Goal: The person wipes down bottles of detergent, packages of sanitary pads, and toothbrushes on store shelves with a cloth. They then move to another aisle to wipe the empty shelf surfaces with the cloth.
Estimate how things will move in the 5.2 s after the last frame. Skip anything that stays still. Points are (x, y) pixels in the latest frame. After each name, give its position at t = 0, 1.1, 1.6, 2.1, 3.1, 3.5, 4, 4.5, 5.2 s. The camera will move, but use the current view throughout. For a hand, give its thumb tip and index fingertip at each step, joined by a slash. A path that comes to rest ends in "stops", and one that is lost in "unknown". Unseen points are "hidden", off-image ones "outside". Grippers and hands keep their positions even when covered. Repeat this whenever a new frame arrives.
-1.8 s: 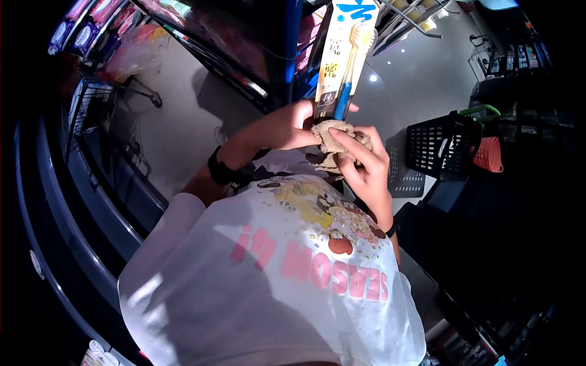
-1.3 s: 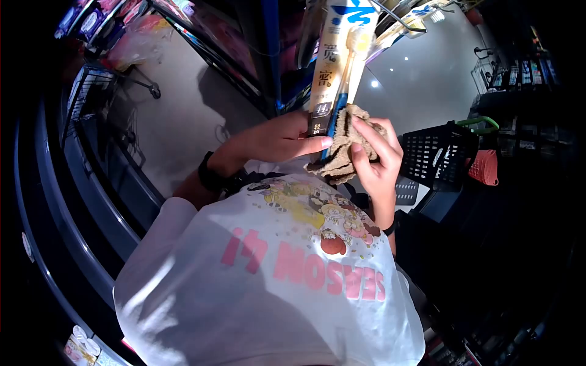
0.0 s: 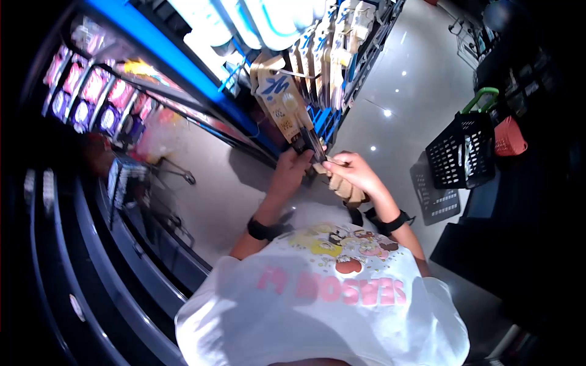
tan cleaning cloth: (344, 184) (389, 151) (378, 124) (378, 157) (348, 141) (362, 161) (401, 134) (385, 66) (377, 76)
packaged blue toothbrush: (288, 112) (277, 103) stops
packaged pink toothbrush: (320, 66) (335, 76) (335, 82) (330, 83) (329, 84) (326, 72) stops
left hand: (311, 149)/(318, 145) (354, 108)/(350, 110) (355, 120)/(357, 120) (343, 118)/(347, 121) (341, 136)/(344, 113) (336, 142)/(334, 132) (361, 79)/(346, 73) (363, 80)/(359, 80) (360, 83)/(357, 80)
right hand: (325, 164)/(332, 170) (387, 135)/(388, 129) (370, 118)/(367, 102) (369, 143)/(367, 132) (349, 143)/(346, 129) (352, 153)/(347, 143) (396, 119)/(394, 111) (384, 57)/(379, 47) (360, 69)/(354, 72)

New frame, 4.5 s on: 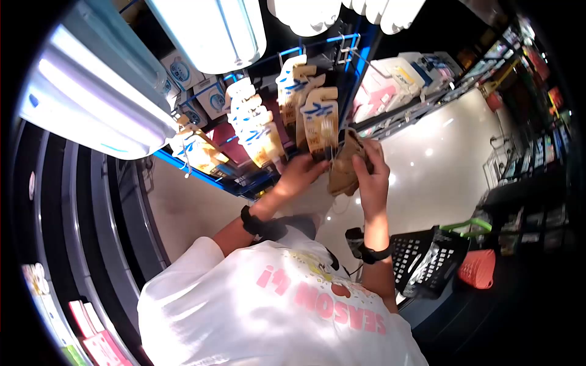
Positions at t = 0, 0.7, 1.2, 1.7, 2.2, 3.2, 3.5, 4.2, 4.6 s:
tan cleaning cloth: (346, 165) (341, 165) (337, 174) (323, 153) (335, 163) (341, 87) (327, 82) (322, 64) (302, 55)
packaged blue toothbrush: (321, 126) (319, 131) (311, 129) stops
left hand: (324, 161)/(325, 158) (318, 163)/(319, 158) (313, 164)/(308, 174) (312, 170)/(314, 161) (316, 168)/(308, 171) (336, 102)/(324, 81) (330, 92)/(324, 74) (352, 99)/(322, 78) (352, 70)/(315, 53)
right hand: (352, 154)/(357, 140) (328, 149)/(322, 149) (336, 169)/(325, 147) (331, 160)/(322, 144) (341, 164)/(329, 149) (354, 105)/(348, 85) (336, 99)/(326, 79) (333, 97)/(326, 71) (308, 80)/(301, 62)

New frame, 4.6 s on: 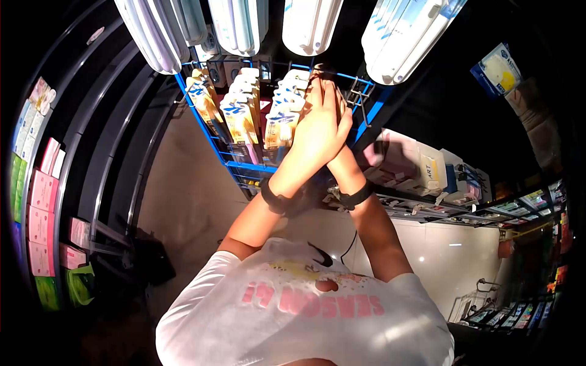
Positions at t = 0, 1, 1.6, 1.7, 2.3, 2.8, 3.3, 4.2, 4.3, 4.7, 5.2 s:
tan cleaning cloth: (320, 79) (322, 74) (321, 77) (322, 89) (335, 145) (262, 246) (161, 234) (99, 172) (98, 169) (93, 157) (78, 121)
left hand: (349, 109)/(328, 80) (349, 100)/(335, 83) (342, 130)/(333, 90) (342, 140)/(332, 101) (332, 198)/(327, 169) (256, 234)/(266, 223) (154, 238)/(150, 228) (97, 175)/(97, 176) (95, 170)/(95, 172) (89, 159)/(90, 161) (74, 125)/(70, 122)
right hand: (318, 103)/(322, 86) (318, 87)/(320, 74) (321, 117)/(322, 104) (322, 128)/(323, 114) (328, 167)/(327, 166) (272, 243)/(270, 243) (160, 220)/(154, 213) (97, 171)/(96, 172) (97, 168)/(96, 169) (93, 152)/(92, 149) (82, 112)/(81, 112)

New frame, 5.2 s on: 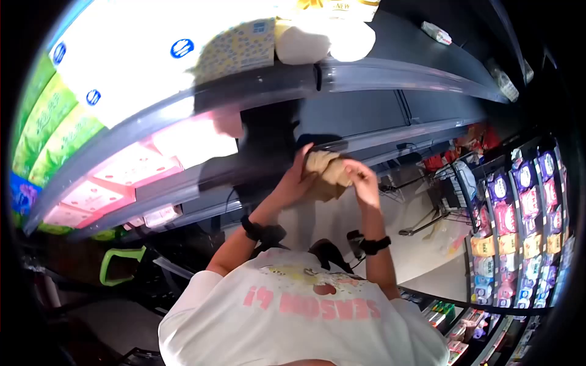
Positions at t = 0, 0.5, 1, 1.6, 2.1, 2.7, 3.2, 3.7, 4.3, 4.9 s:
tan cleaning cloth: (327, 173) (316, 119) (355, 113) (314, 117) (346, 110) (336, 114) (437, 75) (395, 70) (429, 64) (412, 48)
left hand: (315, 173)/(312, 143) (320, 138)/(321, 118) (367, 118)/(355, 108) (327, 122)/(304, 118) (366, 118)/(353, 115) (349, 124)/(338, 125) (433, 101)/(440, 93) (377, 105)/(387, 78) (435, 101)/(438, 70) (440, 71)/(402, 50)
right hand: (347, 167)/(344, 161) (309, 142)/(308, 124) (349, 129)/(347, 119) (311, 139)/(302, 126) (349, 121)/(343, 118) (340, 123)/(334, 119) (432, 104)/(444, 89) (392, 96)/(394, 73) (436, 80)/(437, 63) (411, 53)/(404, 53)

